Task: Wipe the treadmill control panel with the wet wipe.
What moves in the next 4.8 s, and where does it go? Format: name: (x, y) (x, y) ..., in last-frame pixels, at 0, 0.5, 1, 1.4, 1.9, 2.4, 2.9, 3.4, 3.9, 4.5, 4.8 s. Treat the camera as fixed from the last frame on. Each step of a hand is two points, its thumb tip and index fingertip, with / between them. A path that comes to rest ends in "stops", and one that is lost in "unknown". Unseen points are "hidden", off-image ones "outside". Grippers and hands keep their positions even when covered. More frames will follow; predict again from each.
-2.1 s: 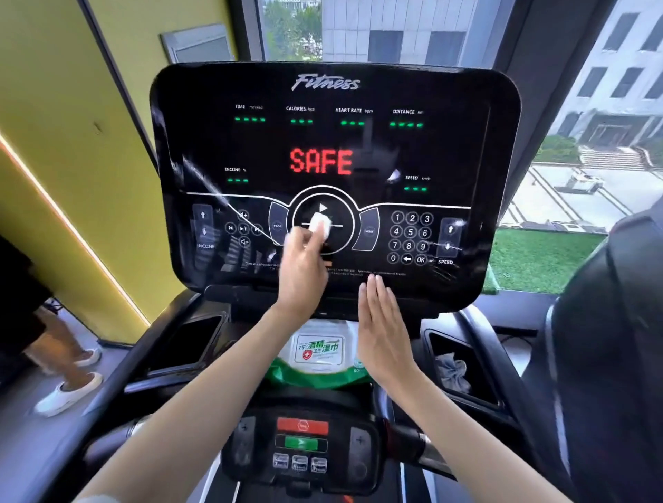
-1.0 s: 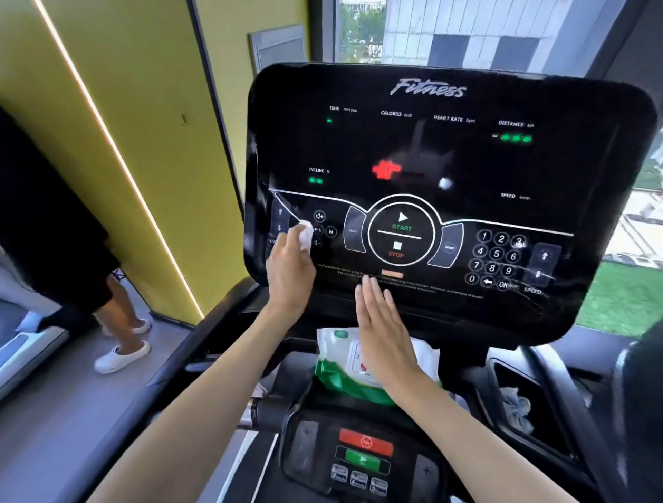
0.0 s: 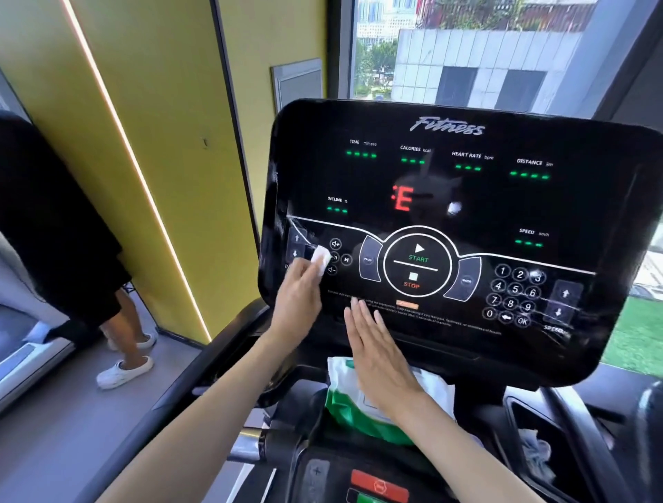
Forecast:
white wet wipe: (320, 259) (296, 233) (373, 243) (361, 208) (424, 244) (453, 263) (403, 263) (403, 269) (378, 237) (389, 177) (448, 211)
left hand: (311, 278)/(316, 264) (294, 267)/(303, 247) (345, 262)/(370, 240) (341, 230)/(358, 211) (393, 269)/(425, 239) (418, 274)/(454, 256) (400, 277)/(416, 256) (386, 271)/(404, 263) (370, 225)/(370, 227) (379, 184)/(380, 179) (436, 221)/(443, 211)
right hand: (382, 351)/(355, 306) (374, 352)/(353, 307) (369, 348)/(353, 303) (419, 330)/(414, 281) (449, 339)/(449, 288) (465, 340)/(465, 291) (425, 282)/(427, 272) (381, 281)/(408, 259) (427, 271)/(424, 255) (469, 320)/(469, 280) (474, 325)/(478, 282)

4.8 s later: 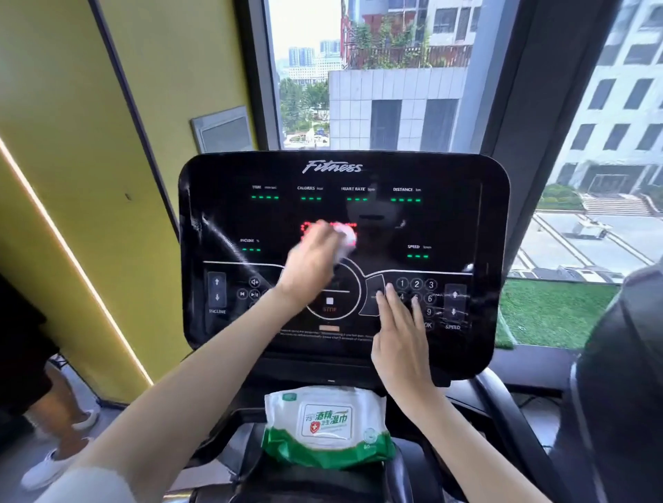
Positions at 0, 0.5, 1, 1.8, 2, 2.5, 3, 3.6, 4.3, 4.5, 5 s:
white wet wipe: (345, 238) (377, 246) (376, 219) (312, 281) (333, 297) (362, 327) (288, 319) (223, 276) (242, 274) (229, 254) (219, 213)
left hand: (337, 248)/(341, 238) (361, 262)/(374, 251) (349, 234)/(377, 220) (296, 300)/(311, 276) (324, 317)/(339, 295) (337, 346)/(359, 331) (265, 334)/(286, 312) (214, 298)/(221, 267) (228, 285)/(246, 271) (222, 280)/(229, 250) (213, 236)/(209, 201)
right hand: (386, 336)/(383, 296) (398, 338)/(390, 305) (408, 343)/(400, 309) (381, 354)/(372, 309) (383, 364)/(372, 316) (382, 359)/(366, 338) (349, 357)/(327, 319) (349, 355)/(332, 305) (360, 351)/(345, 303) (355, 350)/(340, 301) (358, 349)/(349, 303)

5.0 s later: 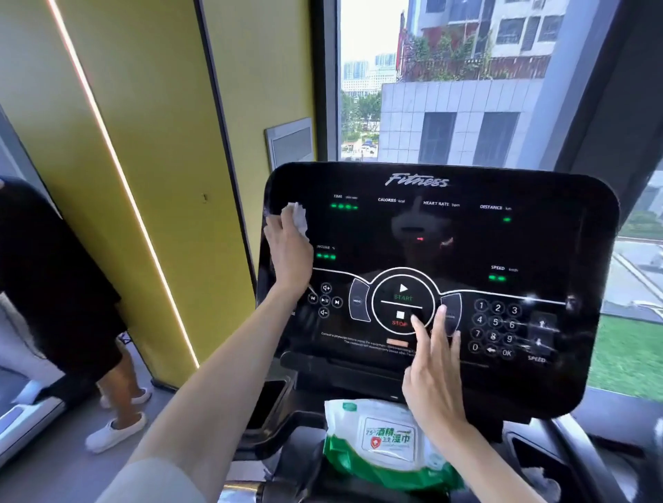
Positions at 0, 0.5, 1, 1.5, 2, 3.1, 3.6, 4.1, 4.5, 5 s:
white wet wipe: (298, 219) (490, 210) (584, 242) (531, 377) (402, 356) (250, 358) (266, 360) (281, 369) (280, 368) (267, 344)
left hand: (291, 241)/(291, 208) (458, 234)/(489, 209) (519, 258)/(568, 241) (499, 363)/(526, 374) (375, 342)/(397, 365) (242, 357)/(260, 355) (260, 368)/(273, 354) (272, 365)/(266, 351) (274, 363)/(272, 366) (229, 336)/(231, 337)
right hand: (427, 369)/(421, 319) (499, 380)/(496, 323) (525, 396)/(532, 344) (526, 436)/(530, 402) (421, 404)/(425, 376) (339, 381)/(330, 364) (274, 355)/(285, 334) (287, 367)/(286, 348) (289, 362)/(289, 346) (294, 373)/(284, 359)

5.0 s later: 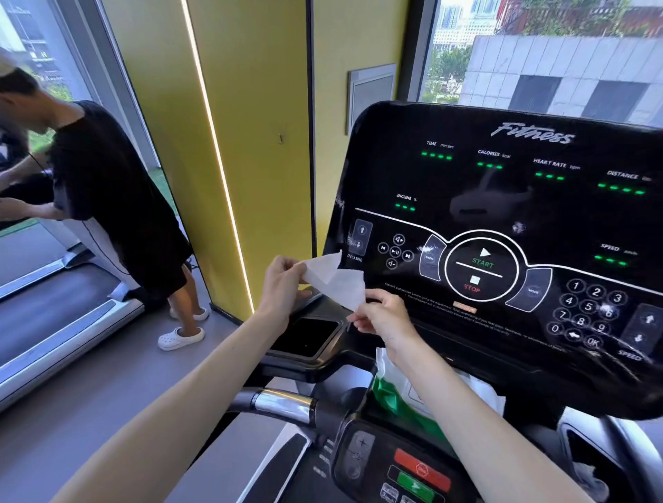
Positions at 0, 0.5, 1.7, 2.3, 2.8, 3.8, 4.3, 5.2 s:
white wet wipe: (337, 281) (328, 294) (314, 308) (312, 258) (337, 275) (352, 291) (348, 283) (303, 260)
left hand: (303, 266)/(305, 268) (316, 262)/(324, 261) (309, 296)/(312, 291) (308, 260)/(311, 256) (325, 282)/(337, 273) (344, 301)/(353, 295) (334, 292)/(351, 284) (297, 246)/(303, 247)
right hand: (358, 313)/(350, 298) (348, 289)/(351, 277) (322, 292)/(326, 302) (372, 306)/(364, 295) (397, 331)/(392, 308) (425, 349)/(413, 325) (383, 331)/(375, 303) (375, 328)/(368, 300)

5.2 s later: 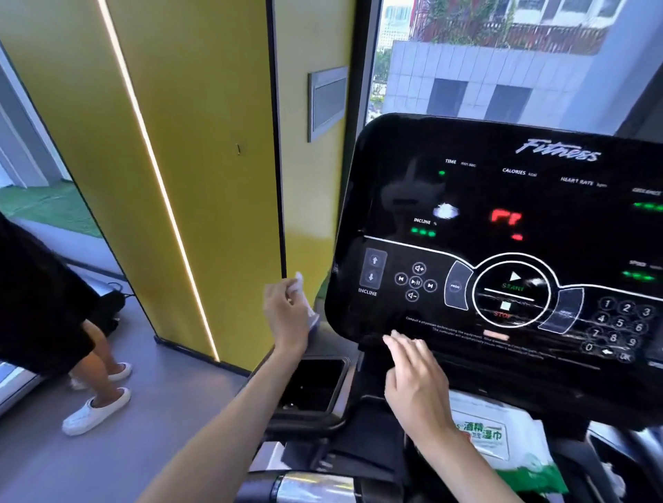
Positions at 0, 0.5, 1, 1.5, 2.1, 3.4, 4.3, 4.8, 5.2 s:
white wet wipe: (304, 301) (332, 328) (344, 304) (346, 321) (347, 298) (360, 339) (345, 300) (350, 308) (349, 298)
left hand: (295, 284)/(302, 284) (318, 333)/(333, 326) (324, 331)/(347, 310) (345, 314)/(354, 308) (333, 301)/(348, 297) (370, 353)/(362, 336) (326, 308)/(343, 298) (331, 315)/(344, 305) (322, 313)/(345, 292)
right hand: (403, 372)/(390, 340) (403, 385)/(386, 347) (408, 382)/(387, 346) (410, 373)/(388, 337) (411, 378)/(388, 346) (379, 350)/(373, 323) (400, 355)/(389, 338) (401, 357)/(389, 339) (402, 362)/(391, 344)

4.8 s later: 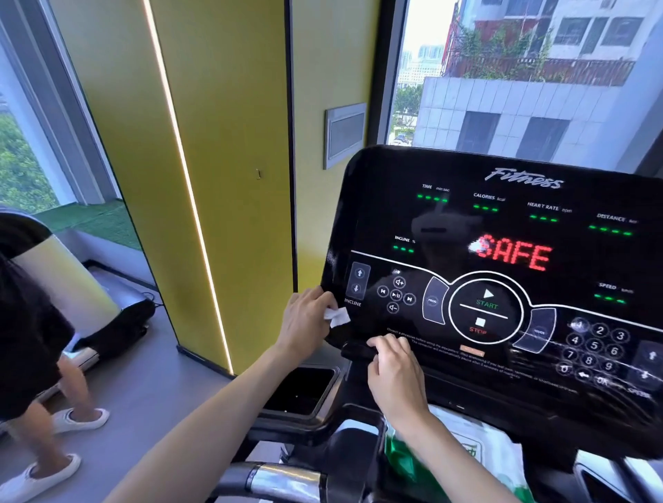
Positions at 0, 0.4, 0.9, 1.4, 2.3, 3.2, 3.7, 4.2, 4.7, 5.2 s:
white wet wipe: (337, 316) (335, 307) (321, 296) (306, 387) (349, 354) (631, 471) (641, 453) outside outside (646, 474)
left hand: (319, 322)/(330, 313) (310, 320)/(332, 301) (308, 309)/(312, 294) (295, 381)/(307, 379) (344, 366)/(354, 357) (616, 468)/(620, 469) (621, 459)/(637, 452) (662, 463)/outside (646, 421)/outside outside
right hand: (379, 365)/(369, 347) (380, 370)/(370, 352) (382, 362)/(375, 332) (384, 369)/(375, 340) (451, 399)/(438, 369) outside/(646, 439) outside/(657, 444) outside outside outside

